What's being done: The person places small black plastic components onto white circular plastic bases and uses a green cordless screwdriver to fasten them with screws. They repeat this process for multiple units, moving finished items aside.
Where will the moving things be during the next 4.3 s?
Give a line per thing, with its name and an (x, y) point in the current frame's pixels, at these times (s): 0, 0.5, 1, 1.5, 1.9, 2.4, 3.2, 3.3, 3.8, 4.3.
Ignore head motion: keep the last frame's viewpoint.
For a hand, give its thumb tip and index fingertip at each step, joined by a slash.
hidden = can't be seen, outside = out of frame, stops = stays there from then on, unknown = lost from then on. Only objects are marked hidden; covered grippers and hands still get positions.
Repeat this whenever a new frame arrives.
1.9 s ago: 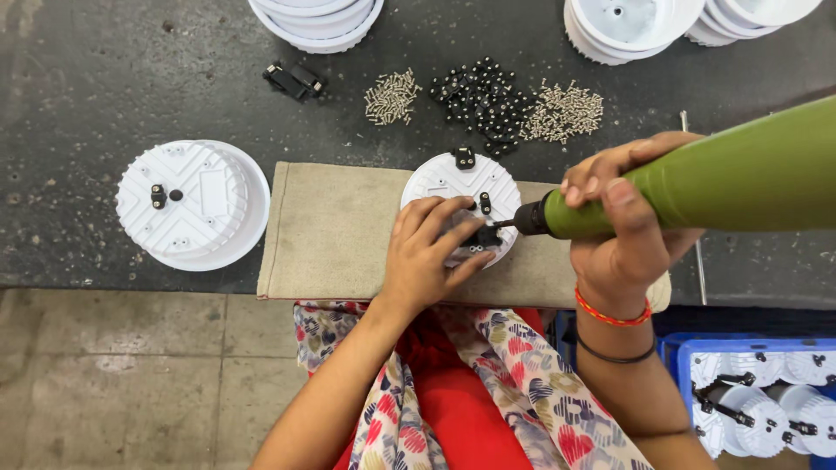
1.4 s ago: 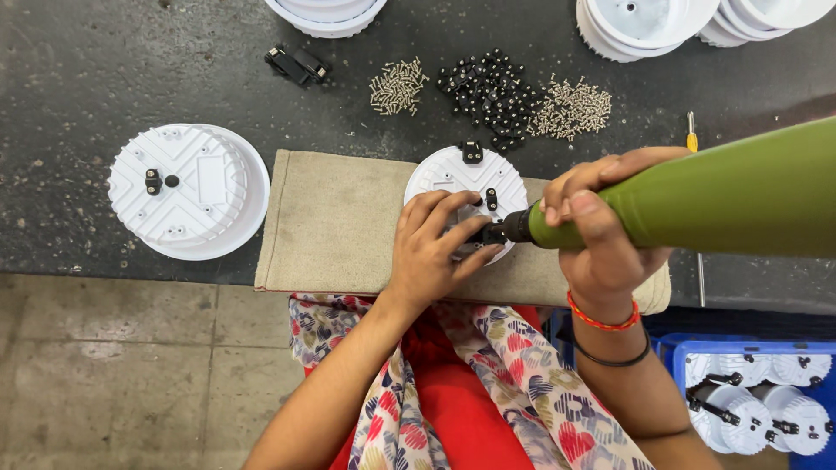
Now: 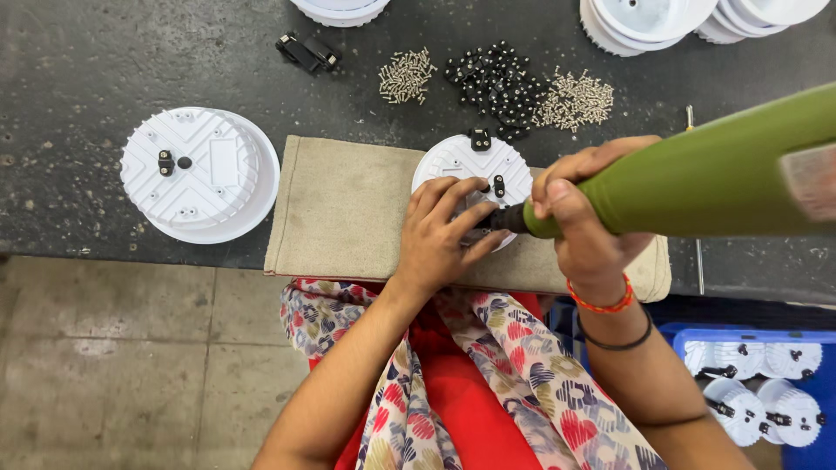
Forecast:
green electric screwdriver: (673, 185) (732, 172) (734, 121) (737, 68) (739, 24) stops
black plastic clip: (486, 219) (495, 223) (508, 307) (482, 255) (488, 278) (492, 286) (494, 231) (492, 230) (490, 231) (495, 222)
left hand: (501, 232)/(491, 206) (500, 245)/(492, 214) (504, 328)/(508, 301) (506, 272)/(494, 268) (496, 283)/(499, 290) (500, 307)/(496, 291) (507, 240)/(491, 177) (508, 237)/(492, 170) (500, 241)/(486, 175) (499, 238)/(486, 174)
right hand: (558, 179)/(591, 167) (698, 152)/(730, 137) (533, 300)/(505, 280) (517, 288)/(512, 273) (511, 289)/(513, 272) (511, 304)/(508, 289) (483, 263)/(492, 262) (483, 263)/(494, 264) (475, 270)/(493, 266) (593, 127)/(590, 117)

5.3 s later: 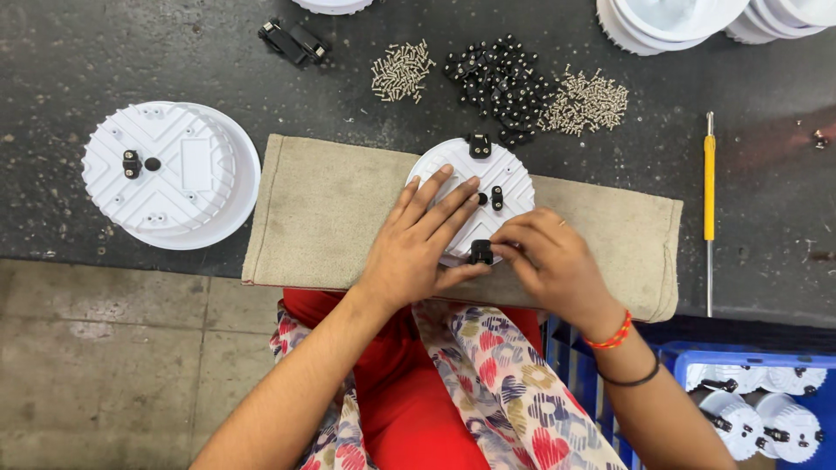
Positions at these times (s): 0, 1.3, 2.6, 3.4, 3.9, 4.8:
green electric screwdriver: (776, 38) (776, 38) hidden (712, 241) (707, 240) (683, 237)
right hand: (504, 249)/(506, 236) (582, 139)/(581, 129) (545, 266)/(555, 240) (660, 213)/(729, 189) (647, 211)/(712, 193) (606, 215)/(669, 192)

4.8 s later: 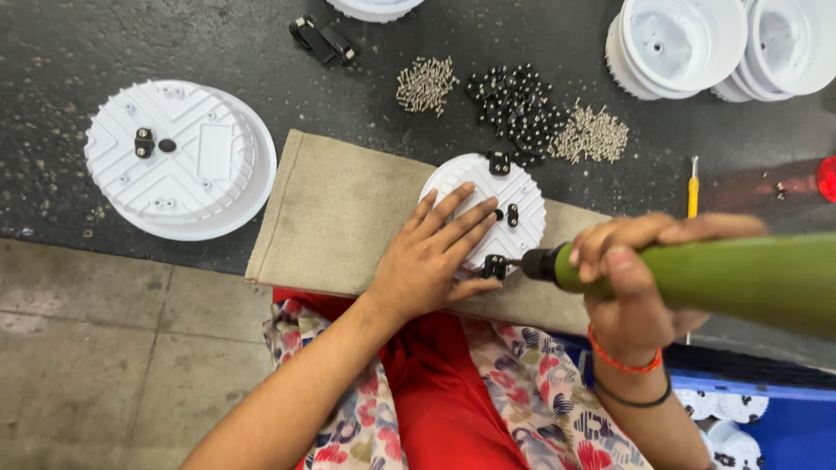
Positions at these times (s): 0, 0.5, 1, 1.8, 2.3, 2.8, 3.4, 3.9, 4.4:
green electric screwdriver: (686, 272) (689, 267) (685, 270) outside outside (797, 259) (718, 262) (707, 248) (690, 247)
black plastic clip: (494, 268) (496, 266) (498, 267) (493, 260) (479, 254) (489, 273) (502, 267) (494, 257) (495, 259)
white circular plastic base: (482, 214) (482, 214) (482, 214) (482, 214) (482, 214) (508, 232) (514, 231) (499, 214) (501, 217)
left hand: (497, 281)/(489, 216) (498, 284)/(492, 218) (501, 288)/(494, 220) (497, 272)/(472, 228) (484, 269)/(463, 260) (501, 277)/(471, 285) (500, 276)/(500, 299) (494, 266)/(499, 289) (496, 270)/(499, 292)
right hand: (628, 245)/(688, 231) (660, 244)/(717, 231) (639, 249)/(697, 226) outside outside outside/(784, 259) outside/(731, 249) outside/(707, 239) outside/(700, 231)

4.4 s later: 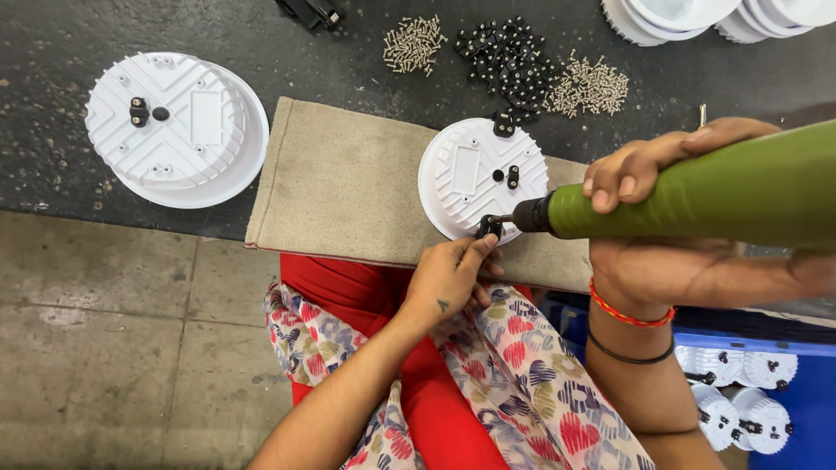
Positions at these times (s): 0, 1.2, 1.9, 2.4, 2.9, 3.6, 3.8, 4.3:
green electric screwdriver: (679, 196) (668, 196) (661, 186) (679, 198) (667, 200) (657, 194) (659, 206) (667, 193)
right hand: outside/(679, 173) outside/(673, 187) (816, 267)/(662, 176) (747, 228)/(738, 165) (835, 264)/(682, 184) (812, 249)/(678, 181) (800, 261)/(659, 190) outside/(711, 165)

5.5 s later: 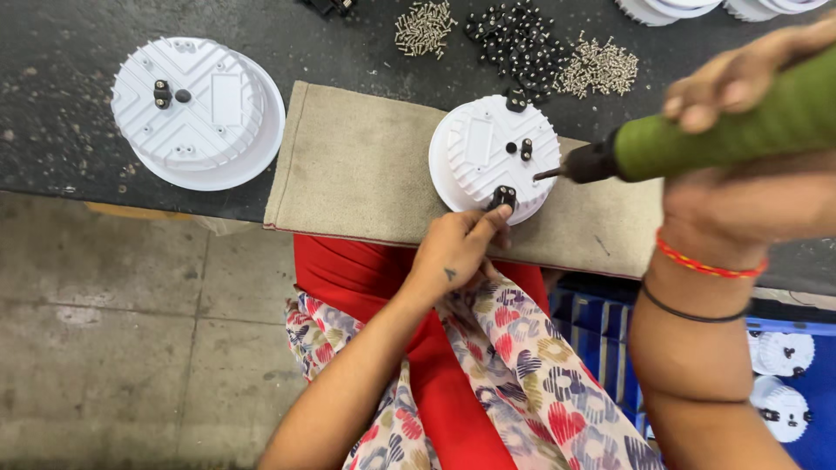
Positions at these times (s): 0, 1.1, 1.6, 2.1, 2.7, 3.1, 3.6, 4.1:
green electric screwdriver: (705, 134) (704, 148) (689, 134) (693, 114) (697, 144) (697, 121) (702, 136) outside
black plastic clip: (502, 200) (498, 199) (498, 198) (499, 200) (496, 200) (497, 201) (500, 195) (466, 177)
left hand: (503, 209)/(503, 244) (500, 211)/(497, 239) (499, 210)/(497, 239) (500, 211)/(494, 238) (497, 210)/(495, 237) (500, 212)/(495, 239) (505, 202)/(505, 232) (462, 155)/(469, 200)
right hand: outside/(738, 102) outside/(708, 133) outside/(679, 131) outside/(681, 102) outside/(692, 139) outside/(682, 116) outside/(737, 112) (813, 221)/(707, 165)

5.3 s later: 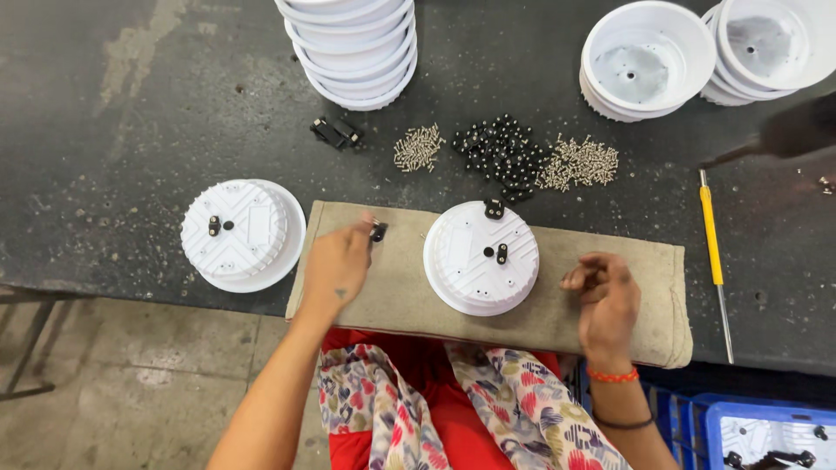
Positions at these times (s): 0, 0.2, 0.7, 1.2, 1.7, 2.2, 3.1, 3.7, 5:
black plastic clip: (376, 232) (388, 243) (396, 258) (383, 271) (387, 280) (352, 262) (472, 370) (486, 294) (491, 281)
left hand: (372, 219)/(368, 257) (371, 224)/(380, 276) (400, 263)/(398, 287) (364, 251)/(368, 301) (370, 256)/(369, 307) (345, 262)/(366, 286) (468, 370)/(476, 357) (487, 308)/(489, 269) (491, 295)/(487, 257)
right hand: (623, 261)/(584, 260) (523, 279)/(513, 271) (406, 269)/(395, 257) (407, 269)/(395, 264) (406, 290)/(404, 280) (412, 247)/(414, 239) (486, 373)/(484, 363) (475, 322)/(483, 318) (571, 179)/(569, 174)

